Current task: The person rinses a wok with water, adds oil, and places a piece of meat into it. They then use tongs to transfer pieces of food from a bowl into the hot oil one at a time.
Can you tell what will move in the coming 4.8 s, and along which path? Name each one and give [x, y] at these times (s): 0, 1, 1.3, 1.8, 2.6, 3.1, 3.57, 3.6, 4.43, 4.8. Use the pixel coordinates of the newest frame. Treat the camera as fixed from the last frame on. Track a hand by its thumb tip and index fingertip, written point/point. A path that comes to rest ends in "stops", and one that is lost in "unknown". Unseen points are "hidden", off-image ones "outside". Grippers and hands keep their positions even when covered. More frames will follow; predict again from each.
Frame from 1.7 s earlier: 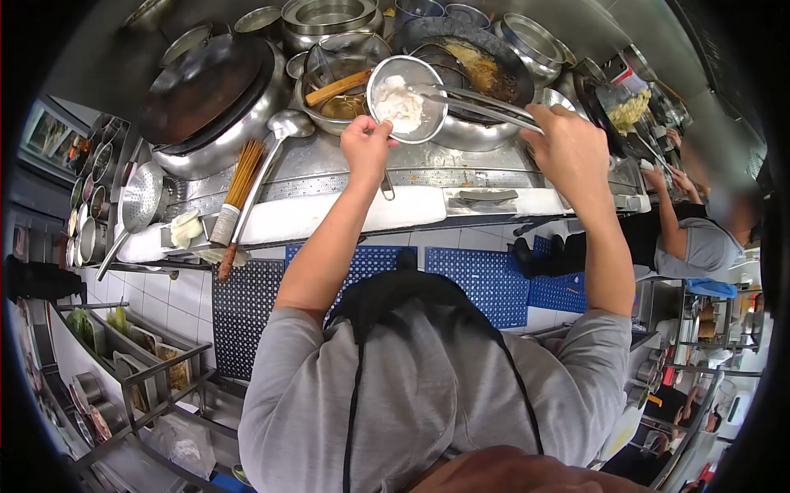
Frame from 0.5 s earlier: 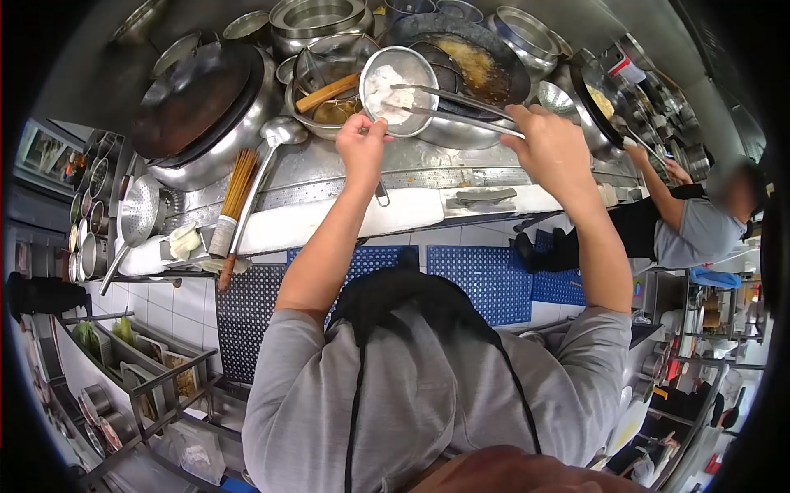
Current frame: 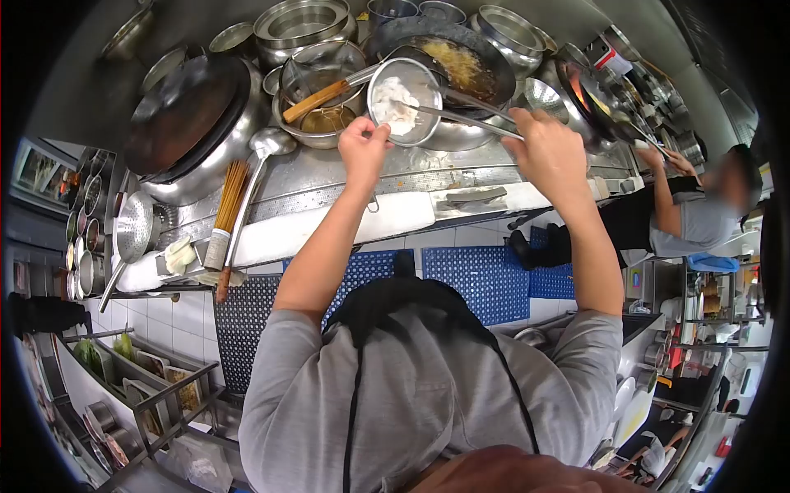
small steel bowl: [405, 102] [410, 103] [415, 115] [388, 107] [398, 106] [419, 112] [414, 115] [412, 115] [407, 106] [422, 117]
long metal tongs: [469, 111] [492, 96] [515, 85] [496, 75] [481, 112] [530, 76] [514, 64] [516, 65] [509, 94] [513, 81]
white battered food piece: hidden [416, 63] [468, 66] hidden hidden hidden hidden hidden hidden hidden
white battered food piece: hidden hidden hidden hidden [397, 96] [471, 53] hidden hidden hidden hidden
white battered food piece: hidden hidden hidden hidden hidden hidden hidden hidden [430, 68] [480, 67]
left hand: [385, 124]/[377, 135] [393, 118]/[385, 126] [394, 131]/[386, 139] [372, 130]/[364, 142] [381, 125]/[372, 136] [401, 128]/[392, 135] [397, 135]/[388, 143] [395, 134]/[387, 143] [391, 122]/[383, 133] [403, 133]/[394, 142]
right hand: [515, 138]/[523, 123] [543, 135]/[550, 118] [544, 117]/[554, 112] [527, 104]/[542, 103] [529, 146]/[536, 130] [557, 108]/[567, 104] [531, 91]/[545, 96] [533, 93]/[547, 96] [550, 129]/[559, 120] [532, 99]/[543, 101]

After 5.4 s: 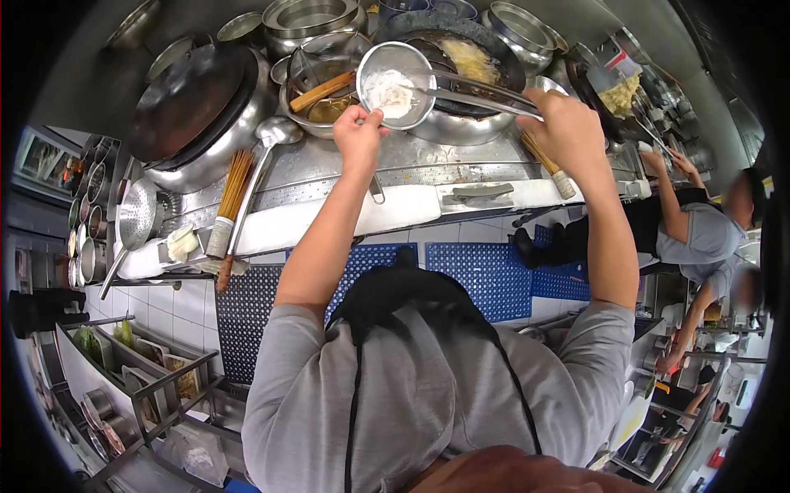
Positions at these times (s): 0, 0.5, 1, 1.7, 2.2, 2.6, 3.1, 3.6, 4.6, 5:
small steel bowl: [396, 86] [403, 89] [424, 89] [409, 102] [394, 98] [385, 92] [385, 83] [417, 96] [397, 87] [403, 100]
long metal tongs: [479, 95] [487, 101] [480, 102] [520, 86] [513, 84] [502, 79] [464, 106] [531, 81] [455, 100] [496, 61]
white battered food piece: hidden hidden hidden hidden hidden hidden hidden hidden [395, 98] [421, 49]
left hand: [380, 111]/[375, 122] [385, 109]/[377, 120] [400, 110]/[393, 121] [392, 117]/[381, 126] [379, 117]/[370, 127] [371, 113]/[363, 125] [370, 108]/[364, 123] [399, 111]/[391, 122] [373, 106]/[365, 119] [385, 112]/[374, 121]
right hand: [527, 116]/[537, 103] [545, 133]/[554, 121] [530, 126]/[535, 117] [548, 114]/[561, 112] [532, 105]/[550, 108] [538, 110]/[550, 103] [520, 131]/[531, 120] [558, 109]/[571, 108] [515, 123]/[515, 100] [545, 90]/[555, 80]

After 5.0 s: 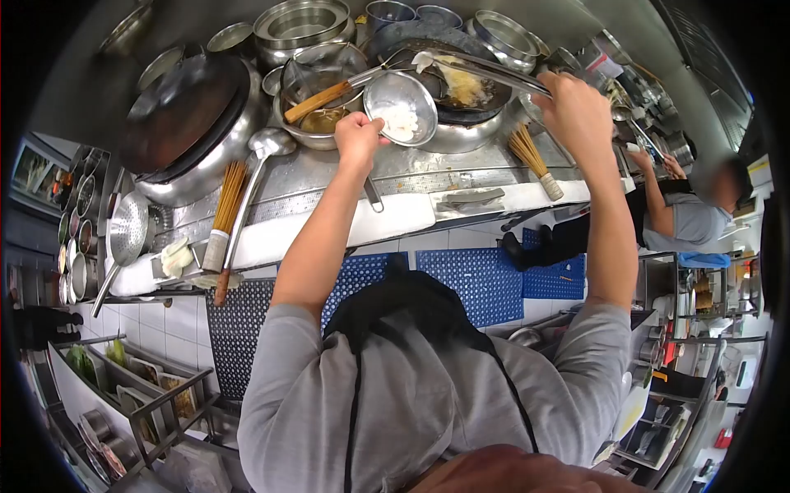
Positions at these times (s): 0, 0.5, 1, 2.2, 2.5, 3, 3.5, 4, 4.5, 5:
small steel bowl: [400, 110] [399, 111] [363, 90] [423, 94] [394, 86] [378, 82] [404, 90] [422, 101] [381, 72] [387, 76]
long metal tongs: [492, 71] [447, 30] [439, 88] [471, 32] [465, 7] [422, 68] [479, 48] [481, 46] [472, 58] [459, 78]
white battered food piece: hidden hidden hidden hidden hidden [366, 74] [415, 51] hidden hidden hidden
left hand: [382, 121]/[372, 130] [377, 126]/[369, 135] [347, 117]/[343, 130] [399, 105]/[392, 111] [373, 101]/[369, 110] [349, 101]/[344, 116] [383, 101]/[375, 110] [396, 111]/[387, 119] [364, 96]/[361, 107] [371, 98]/[367, 110]
right hand: [539, 98]/[548, 88] [467, 47]/[474, 46] [490, 99]/[499, 85] [501, 40]/[504, 40] [483, 26]/[499, 26] [478, 77]/[482, 62] [526, 69]/[534, 59] [496, 54]/[503, 53] [514, 74]/[523, 62] [512, 98]/[515, 82]

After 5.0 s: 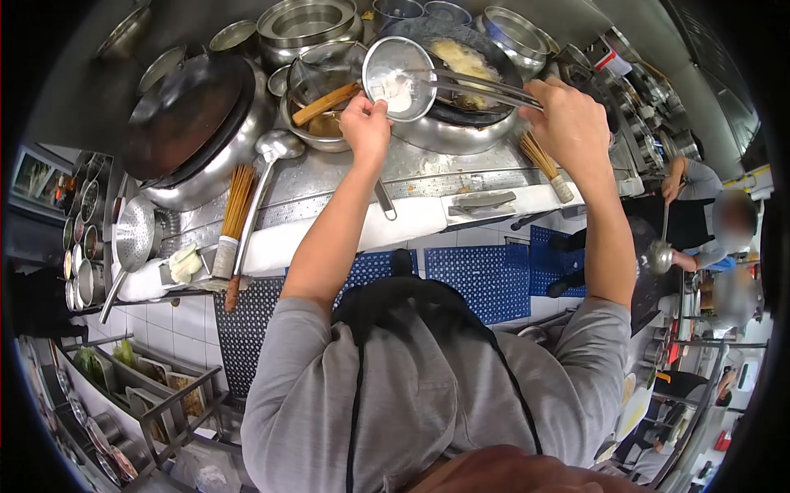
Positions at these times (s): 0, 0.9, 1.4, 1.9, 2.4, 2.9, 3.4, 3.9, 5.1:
small steel bowl: [400, 80] [415, 97] [395, 87] [401, 89] [426, 111] [412, 93] [403, 81] [406, 73] [407, 89]
long metal tongs: [478, 88] [526, 69] [505, 68] [478, 91] [539, 71] [529, 60] [465, 92] [475, 93] [526, 31]
white battered food piece: hidden hidden hidden [408, 91] [491, 52] hidden hidden hidden hidden
left hand: [383, 103]/[379, 115] [395, 113]/[389, 121] [379, 108]/[374, 119] [382, 108]/[378, 119] [404, 123]/[396, 129] [392, 111]/[386, 120] [381, 106]/[375, 120] [386, 97]/[378, 109] [386, 107]/[380, 117]
right hand: [532, 111]/[535, 94] [545, 94]/[553, 95] [543, 97]/[558, 91] [532, 116]/[537, 98] [571, 94]/[577, 90] [549, 87]/[562, 88] [515, 114]/[524, 102] [536, 108]/[537, 97] [544, 55]/[562, 57]

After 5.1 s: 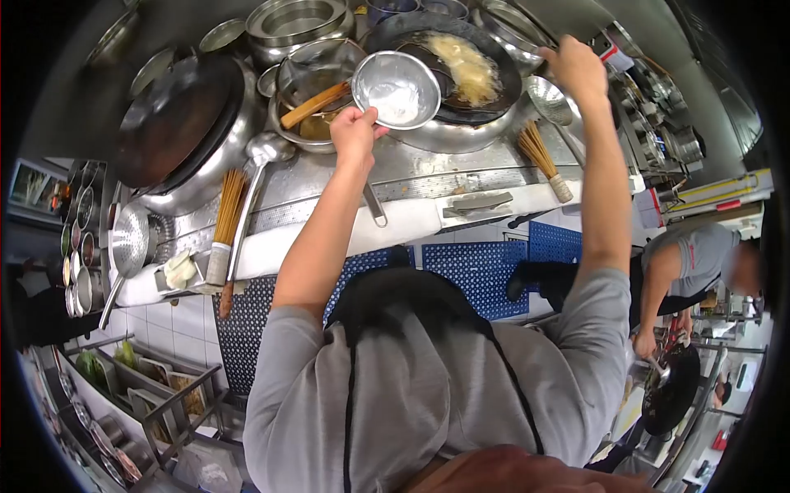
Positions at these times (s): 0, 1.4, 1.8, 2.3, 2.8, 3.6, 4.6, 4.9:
small steel bowl: [396, 90] [397, 93] [398, 95] [391, 96] [389, 72] [406, 108] [347, 85] [341, 94]
long metal tongs: [523, 27] [532, 90] [540, 83] [540, 74] [450, 97] [469, 29] [397, 97] [412, 84]
left hand: [376, 110]/[369, 120] [372, 108]/[365, 120] [375, 110]/[370, 121] [370, 112]/[364, 124] [360, 98]/[355, 112] [380, 121]/[372, 133] [321, 113]/[319, 125] [320, 116]/[315, 131]
right hand: [543, 52]/[562, 55] [560, 106]/[563, 104] [557, 103]/[568, 101] [556, 94]/[570, 90] [510, 107]/[518, 95] [494, 42]/[502, 37] [461, 108]/[466, 91] [470, 102]/[474, 82]

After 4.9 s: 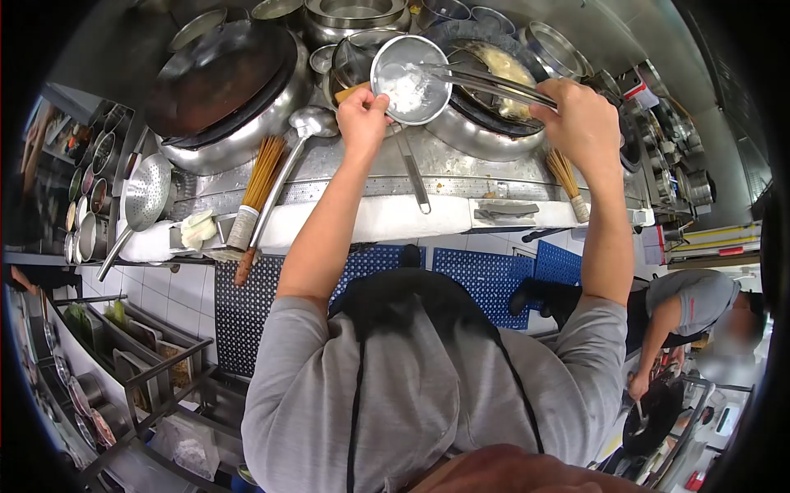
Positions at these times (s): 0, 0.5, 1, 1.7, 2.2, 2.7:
small steel bowl: [411, 80] [426, 80] [445, 90] [450, 108] [445, 93] [478, 113]
long metal tongs: [491, 84] [481, 98] [538, 80] [511, 39] [537, 111] [560, 200]
left hand: [386, 97]/[380, 109] [397, 96]/[392, 109] [419, 99]/[413, 109] [419, 121]/[412, 132] [418, 111]/[411, 121] [442, 124]/[437, 131]
right hand: [539, 110]/[544, 94] [536, 122]/[541, 108] [576, 109]/[585, 99] [523, 56]/[534, 58] [569, 156]/[579, 149] [560, 220]/[565, 228]

